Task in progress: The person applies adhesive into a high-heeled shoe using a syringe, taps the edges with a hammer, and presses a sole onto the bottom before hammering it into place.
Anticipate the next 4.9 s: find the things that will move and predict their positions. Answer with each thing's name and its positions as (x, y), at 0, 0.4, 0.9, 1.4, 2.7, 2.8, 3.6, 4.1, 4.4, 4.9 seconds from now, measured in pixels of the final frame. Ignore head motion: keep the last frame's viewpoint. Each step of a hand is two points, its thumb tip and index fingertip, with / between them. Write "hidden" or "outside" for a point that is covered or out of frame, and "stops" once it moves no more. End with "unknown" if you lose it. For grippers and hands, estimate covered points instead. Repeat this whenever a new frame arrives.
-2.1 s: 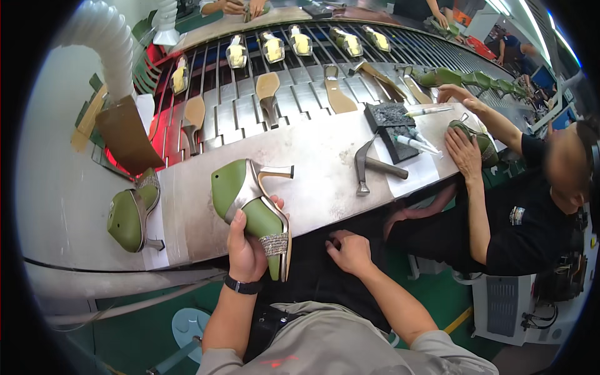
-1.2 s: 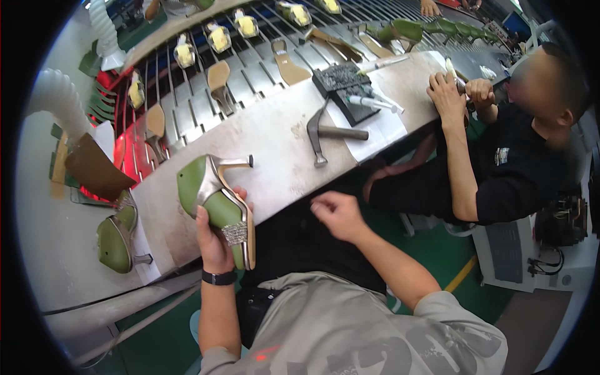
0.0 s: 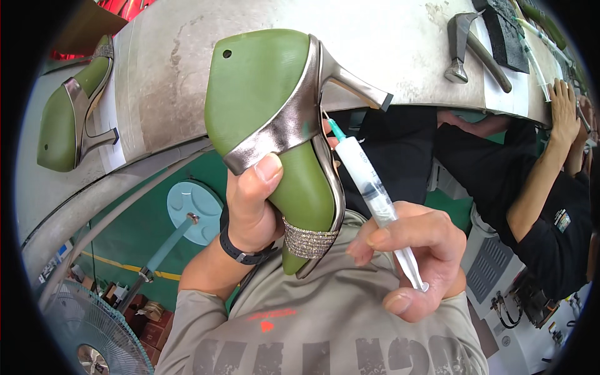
glue syringe with green tip: (373, 192) (373, 191) (386, 192) (385, 190) (401, 211) (402, 210) (411, 126) (406, 172) (399, 203) (394, 226)
left hand: (267, 149)/(307, 106) (267, 144)/(308, 107) (258, 140)/(303, 108) (256, 148)/(308, 112) (256, 141)/(305, 107) (261, 144)/(304, 107) (252, 144)/(306, 114) (253, 153)/(306, 111) (257, 150)/(307, 108) (267, 148)/(306, 108)
right hand: (377, 295)/(375, 233) (379, 281)/(380, 236) (431, 269)/(403, 230) (439, 256)/(410, 222) (471, 278)/(424, 242) (481, 272)/(428, 239) (516, 48)/(461, 122) (528, 181)/(444, 207) (508, 239)/(429, 243) (455, 286)/(410, 263)

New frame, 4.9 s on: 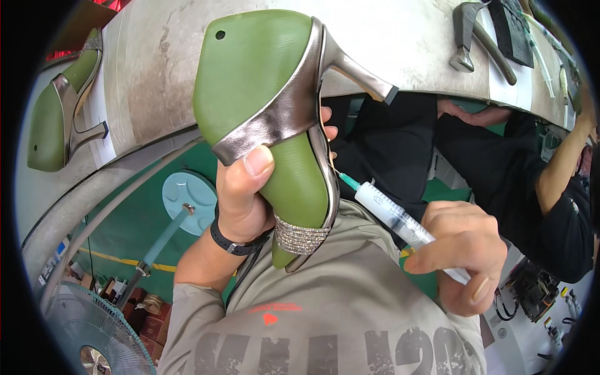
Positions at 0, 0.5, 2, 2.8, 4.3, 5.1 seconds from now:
metallic high-heeled sandal on green last: (275, 127) (275, 126) (275, 128) (301, 151) (346, 225) (343, 225)
glue syringe with green tip: (398, 220) (390, 249) (399, 186) (551, 73) (547, 67) (547, 67)
left hand: (260, 136)/(303, 93) (269, 142)/(302, 91) (280, 159)/(298, 92) (255, 170)/(307, 103) (324, 239)/(352, 145) (333, 244)/(356, 153)
right hand: (461, 286)/(414, 259) (420, 314)/(394, 286) (521, 245)/(424, 216) unknown

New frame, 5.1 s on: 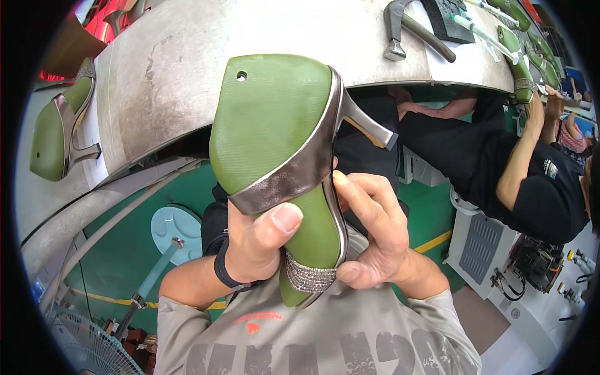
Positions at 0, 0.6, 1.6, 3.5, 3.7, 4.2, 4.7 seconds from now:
metallic high-heeled sandal on green last: (286, 173) (287, 164) (70, 82) stops
metallic high-heeled sandal on green last: (61, 128) (61, 128) (61, 128) (294, 175) (290, 158) (289, 146) (290, 149)
cobbler's hammer: (405, 24) (405, 24) (405, 24) (405, 24) (405, 24) (392, 69) (447, 139)
left hand: (289, 205)/(312, 146) (271, 179)/(318, 147) (82, 129)/(40, 149) (314, 205)/(288, 109) (317, 186)/(278, 92) (312, 168)/(276, 91) (314, 169)/(279, 90)
right hand: (327, 267)/(339, 173) (327, 264)/(338, 164) (162, 127)/(178, 41) (316, 153)/(292, 123) (321, 116)/(325, 81) (390, 73)/(389, 24) (402, 114)/(420, 75)

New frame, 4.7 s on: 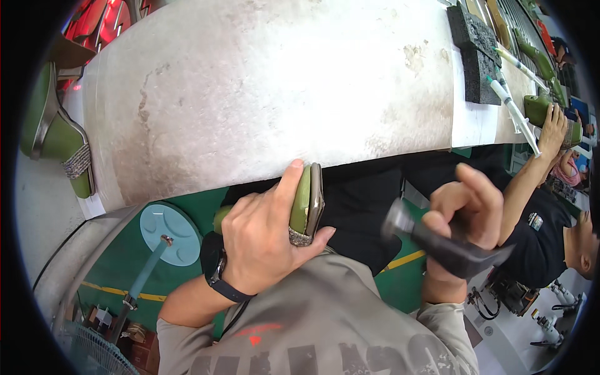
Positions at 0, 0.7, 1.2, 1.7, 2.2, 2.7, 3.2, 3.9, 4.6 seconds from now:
metallic high-heeled sandal on green last: (300, 208) (303, 211) (306, 209) (308, 209) (299, 208) (282, 217) (278, 239) (285, 212) (268, 255)
cobbler's hammer: (450, 248) (400, 165) (405, 168) (388, 246) (371, 249) (395, 205) (495, 295) (495, 301) (508, 306)
left hand: (320, 226)/(297, 153) (320, 231)/(298, 161) (324, 227)/(299, 160) (322, 235)/(305, 161) (313, 221)/(300, 153) (315, 240)/(290, 153) (402, 252)/(539, 201) (387, 240)/(504, 201) (374, 238)/(485, 233)
right hand: (419, 214)/(446, 167) (409, 168)/(366, 161) (392, 190)/(371, 174) (365, 273)/(363, 221) (362, 260)/(358, 214) (383, 219)/(371, 167) (510, 314)/(513, 252) (508, 331)/(511, 268) (518, 320)/(522, 250)

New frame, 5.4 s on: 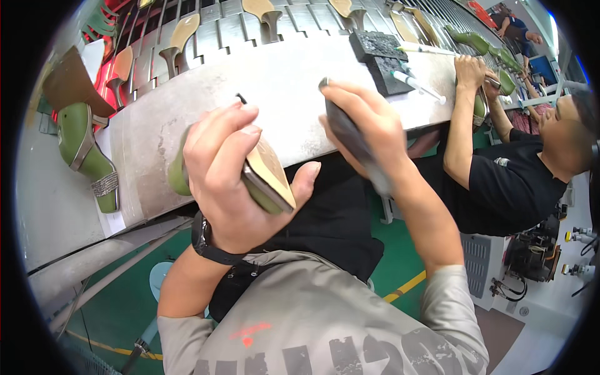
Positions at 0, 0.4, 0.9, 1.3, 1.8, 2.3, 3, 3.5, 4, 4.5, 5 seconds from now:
metallic high-heeled sandal on green last: (239, 169) (226, 142) (221, 152) (221, 151) (221, 148) (218, 138) (245, 123) (240, 134) (213, 135) (211, 139) (212, 158)
glue syringe with green tip: (415, 85) (415, 85) (375, 221) (361, 220) (359, 218) (364, 212) (397, 154) (400, 73) stops
cobbler's hammer: (352, 139) (336, 114) stops
left hand: (303, 160)/(254, 115) (304, 162)/(281, 114) (310, 168)/(284, 124) (315, 170)/(285, 126) (315, 165)/(282, 118) (301, 155)/(272, 99) (291, 148)/(263, 85) (305, 158)/(276, 85) (303, 145)/(275, 80) (303, 146)/(272, 86) (279, 169)/(253, 135)
right hand: (339, 118)/(331, 91) (421, 91)/(418, 77) (429, 301)/(397, 250) (431, 299)/(385, 251) (431, 300)/(385, 259) (433, 280)/(388, 263) (466, 179)/(425, 173) (420, 82)/(431, 73) (293, 181)/(301, 124) (294, 182)/(296, 128) (294, 217)/(292, 184)

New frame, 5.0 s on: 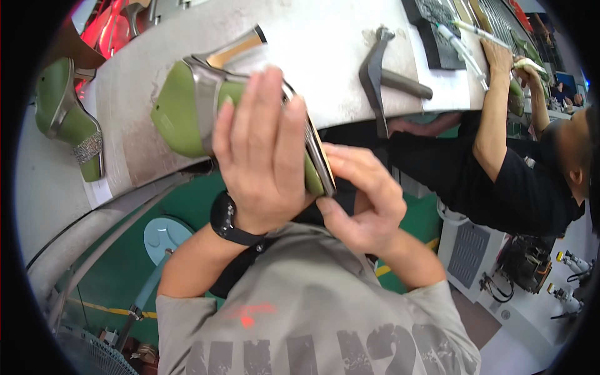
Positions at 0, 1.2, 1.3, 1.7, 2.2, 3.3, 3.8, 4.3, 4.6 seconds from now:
metallic high-heeled sandal on green last: (230, 117) (212, 113) (205, 115) (165, 169) (179, 62) (51, 114) hidden hidden hidden
tan sole with metallic heel: (481, 15) (481, 15) (481, 15) (481, 15) (481, 15) (481, 15) (483, 17) (480, 27) outside
left hand: (318, 136)/(294, 87) (248, 194)/(231, 159) (243, 185)/(237, 157) (176, 180)/(176, 144) (120, 110)/(65, 80) (155, 181)/(117, 144) (278, 69)/(273, 28) (273, 91)/(254, 60) (269, 107)/(251, 72)
right hand: (323, 196)/(333, 159) (298, 166)/(290, 87) (291, 163)/(279, 83) (264, 220)/(247, 138) (242, 142)/(246, 58) (129, 60)/(147, 15) outside (479, 9)/(485, 12) outside

